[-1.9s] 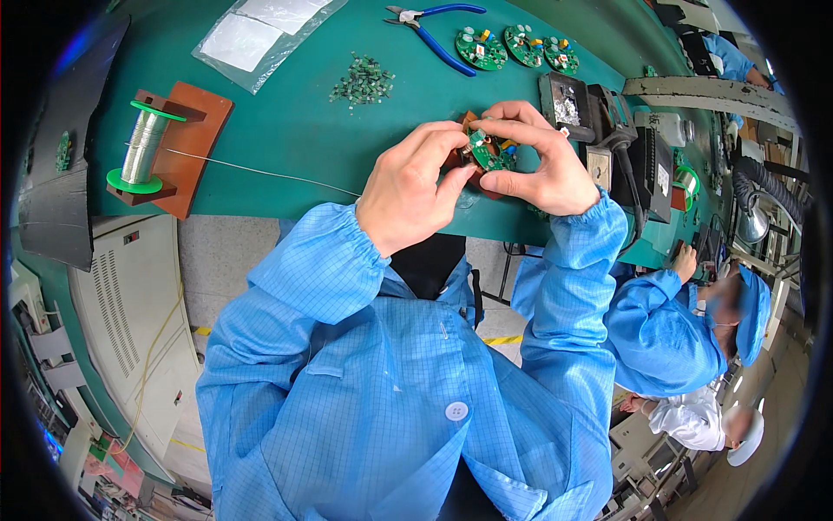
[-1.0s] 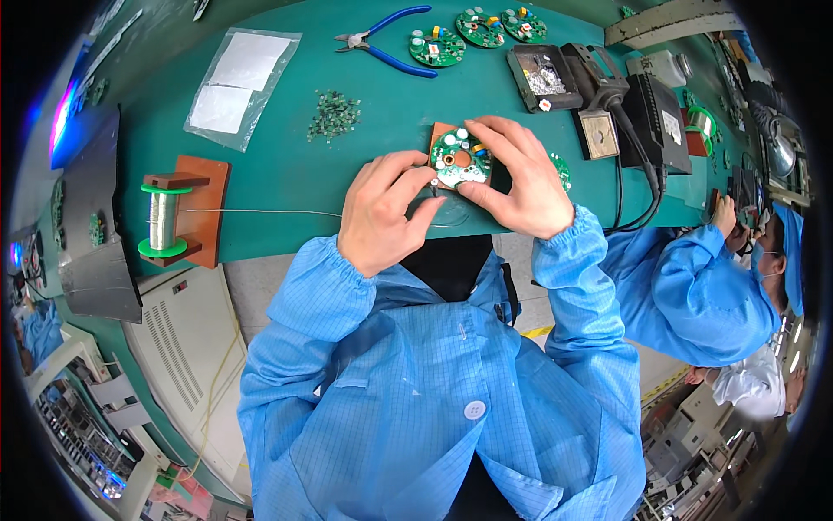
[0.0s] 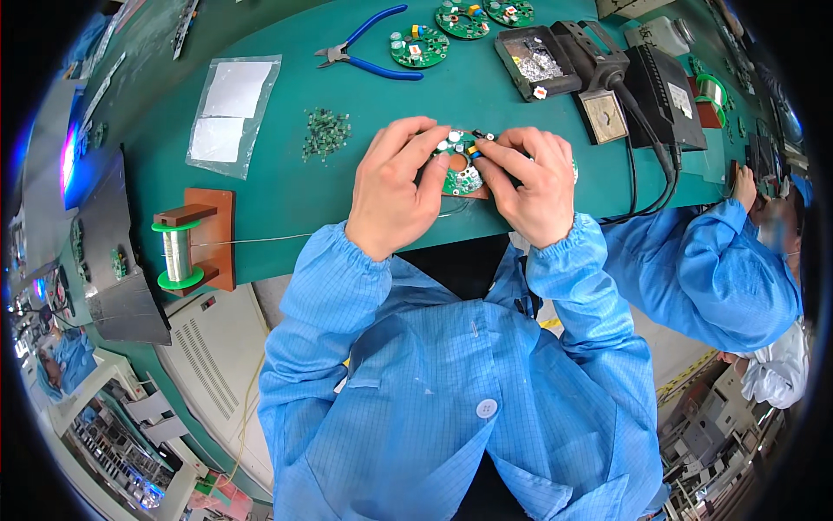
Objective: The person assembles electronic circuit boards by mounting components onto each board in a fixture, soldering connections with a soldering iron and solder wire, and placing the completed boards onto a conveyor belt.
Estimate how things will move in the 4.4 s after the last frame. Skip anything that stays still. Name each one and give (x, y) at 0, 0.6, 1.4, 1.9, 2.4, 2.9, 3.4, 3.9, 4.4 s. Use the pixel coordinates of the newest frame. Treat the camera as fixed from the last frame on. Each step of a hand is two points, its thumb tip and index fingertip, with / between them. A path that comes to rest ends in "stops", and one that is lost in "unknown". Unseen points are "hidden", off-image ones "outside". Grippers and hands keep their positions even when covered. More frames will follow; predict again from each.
round green circuit board: (458, 163) (458, 163) (460, 162) (459, 162) (469, 154) (504, 196) (503, 208) (504, 220) (504, 221)
left hand: (439, 160)/(445, 132) (442, 160)/(448, 130) (436, 159)/(451, 128) (439, 162)/(451, 133) (461, 208)/(437, 124) (507, 229)/(464, 139) (507, 241)/(472, 151) (496, 243)/(474, 169) (492, 240)/(474, 174)
right hand: (487, 165)/(484, 145) (491, 135)/(487, 121) (488, 159)/(483, 141) (486, 162)/(482, 141) (493, 157)/(490, 140) (528, 223)/(468, 183) (524, 243)/(485, 211) (525, 253)/(492, 215) (544, 257)/(498, 184)

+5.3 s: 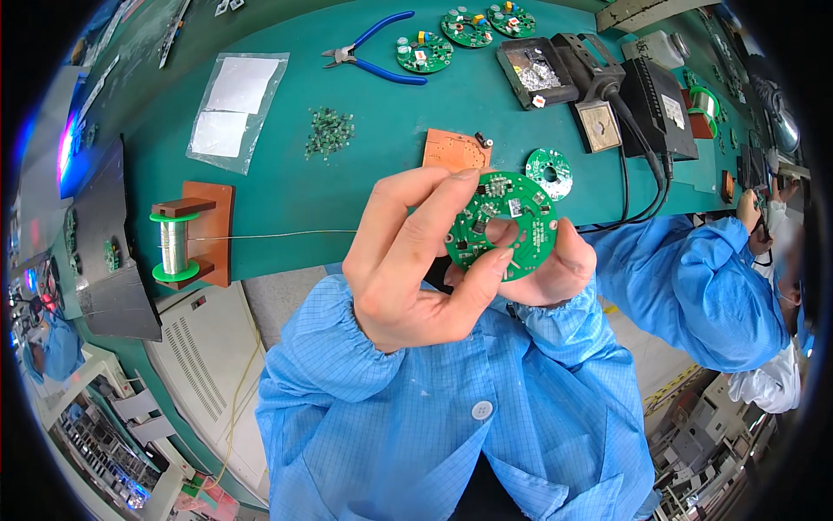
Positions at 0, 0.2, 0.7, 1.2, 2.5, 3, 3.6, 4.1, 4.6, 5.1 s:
round green circuit board: (501, 225) (499, 226) (506, 172) (465, 160) (467, 158) (471, 154) (472, 155) (469, 158) (460, 167) (447, 156)
brown square fixture with clamps: (457, 152) (457, 152) (457, 152) (435, 164) (449, 177) (450, 176) (451, 176) (454, 177) (440, 174) (441, 158)
left hand: (490, 246)/(471, 175) (488, 250)/(467, 172) (412, 218)/(411, 179) (454, 208)/(435, 191) (446, 185)/(434, 169) (452, 187)/(436, 175) (450, 187)/(436, 175) (453, 190)/(437, 175) (436, 204)/(425, 183) (424, 180)/(415, 147)
right hand: (579, 221)/(494, 187) (579, 222)/(490, 188) (501, 225)/(507, 139) (486, 190)/(454, 140) (484, 195)/(454, 136) (487, 193)/(462, 134) (489, 191)/(464, 134) (489, 184)/(463, 140) (478, 198)/(452, 122) (470, 184)/(462, 99)

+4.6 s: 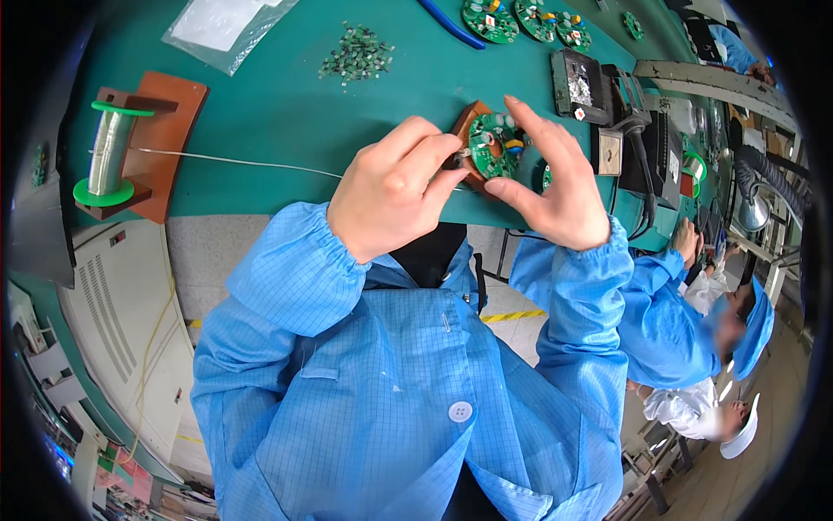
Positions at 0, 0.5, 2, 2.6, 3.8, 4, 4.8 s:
round green circuit board: (495, 146) (491, 130) (559, 163) (578, 208) (562, 199) (554, 193) (538, 195)
brown square fixture with clamps: (479, 146) (489, 130) (603, 181) (606, 237) (581, 239) (573, 229) (551, 225)
left hand: (461, 175)/(460, 150) (460, 146)/(469, 108) (504, 220)/(584, 134) (551, 198)/(587, 168) (542, 229)/(566, 181) (530, 221)/(565, 176) (521, 219)/(573, 169)
right hand: (498, 181)/(507, 99) (490, 165)/(528, 83) (541, 228)/(662, 137) (539, 246)/(689, 190) (500, 254)/(684, 205) (516, 240)/(660, 198) (499, 237)/(653, 199)

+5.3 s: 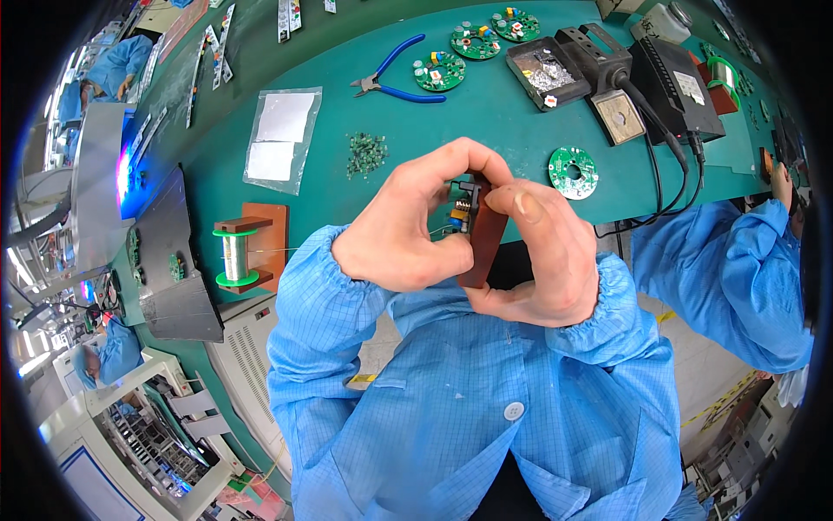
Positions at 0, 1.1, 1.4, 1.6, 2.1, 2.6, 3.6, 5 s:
round green circuit board: (462, 219) (463, 233) (464, 220) (454, 167) (463, 170) (464, 174) (480, 171) (473, 174)
brown square fixture with clamps: (483, 233) (487, 242) (482, 225) (461, 170) (459, 171) (473, 174) stops
solder wire strand: (286, 250) (286, 250) (286, 250) (286, 250) (286, 250) (286, 250) (286, 250) (348, 229)
left hand: (463, 238)/(502, 182) (493, 251)/(506, 173) (477, 223)/(489, 159) (451, 165)/(452, 125) (435, 201)/(447, 167) (446, 205)/(446, 200) (491, 192)/(464, 141) (483, 257)/(483, 247)
right hand: (484, 256)/(486, 195) (482, 276)/(549, 155) (485, 281)/(543, 137) (483, 209)/(502, 111) (488, 188)/(472, 139) (483, 177)/(459, 141) (506, 151)/(502, 148) (680, 119)/(652, 104)

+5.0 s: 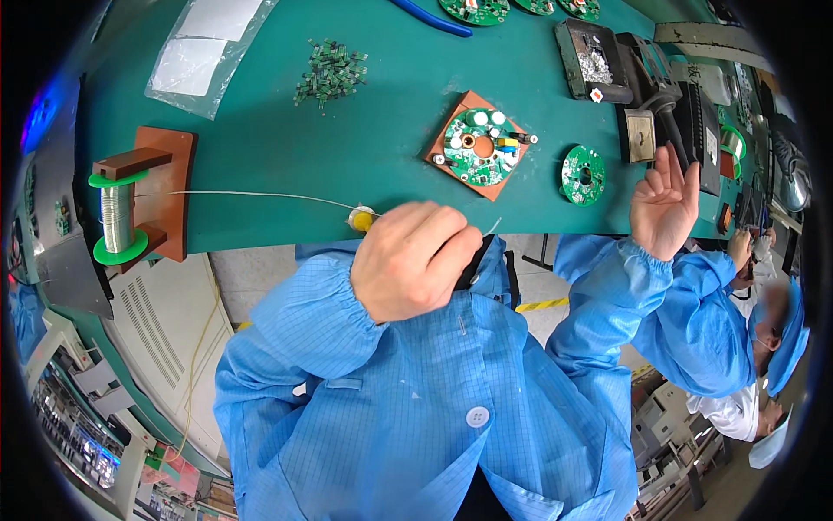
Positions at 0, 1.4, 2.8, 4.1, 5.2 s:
soldering iron: (665, 120) (514, 177) (553, 227) (548, 217) (548, 218)
solder wire strand: (306, 198) (314, 302) (308, 206) (317, 201) hidden
left hand: (459, 244)/(468, 235) (429, 231)/(424, 233) (455, 196)/(439, 206) (458, 194)/(445, 203) unknown
right hand: (692, 166)/(669, 137) (526, 248)/(557, 218) (553, 264)/(564, 248) (554, 255)/(561, 240) (555, 255)/(563, 242)

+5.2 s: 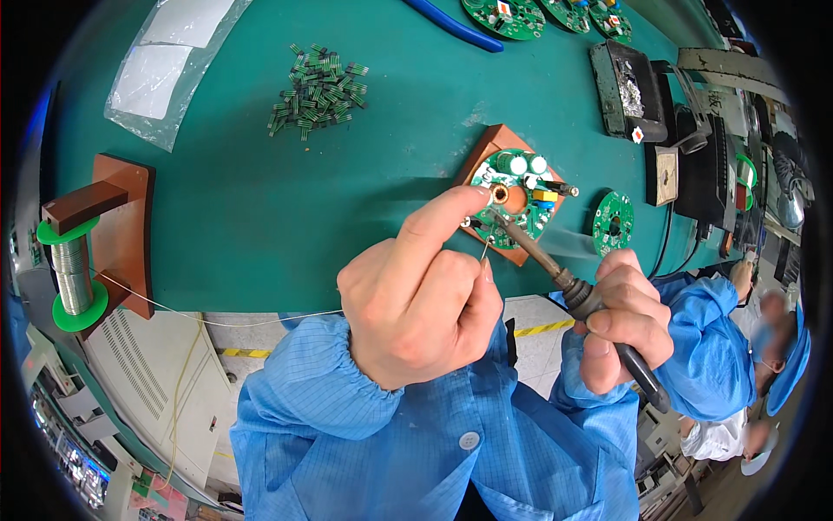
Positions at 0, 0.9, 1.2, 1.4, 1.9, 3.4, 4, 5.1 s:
soldering iron: (583, 300) (581, 303) (581, 303) (581, 304) (675, 249) (691, 238) (582, 304) (577, 304)
right hand: (581, 333)/(593, 320) (576, 335)/(588, 322) (577, 337)/(587, 322) (577, 338)/(589, 323) (659, 299)/(675, 253) (663, 274)/(675, 236) (581, 350)/(588, 324) (578, 347)/(580, 325)

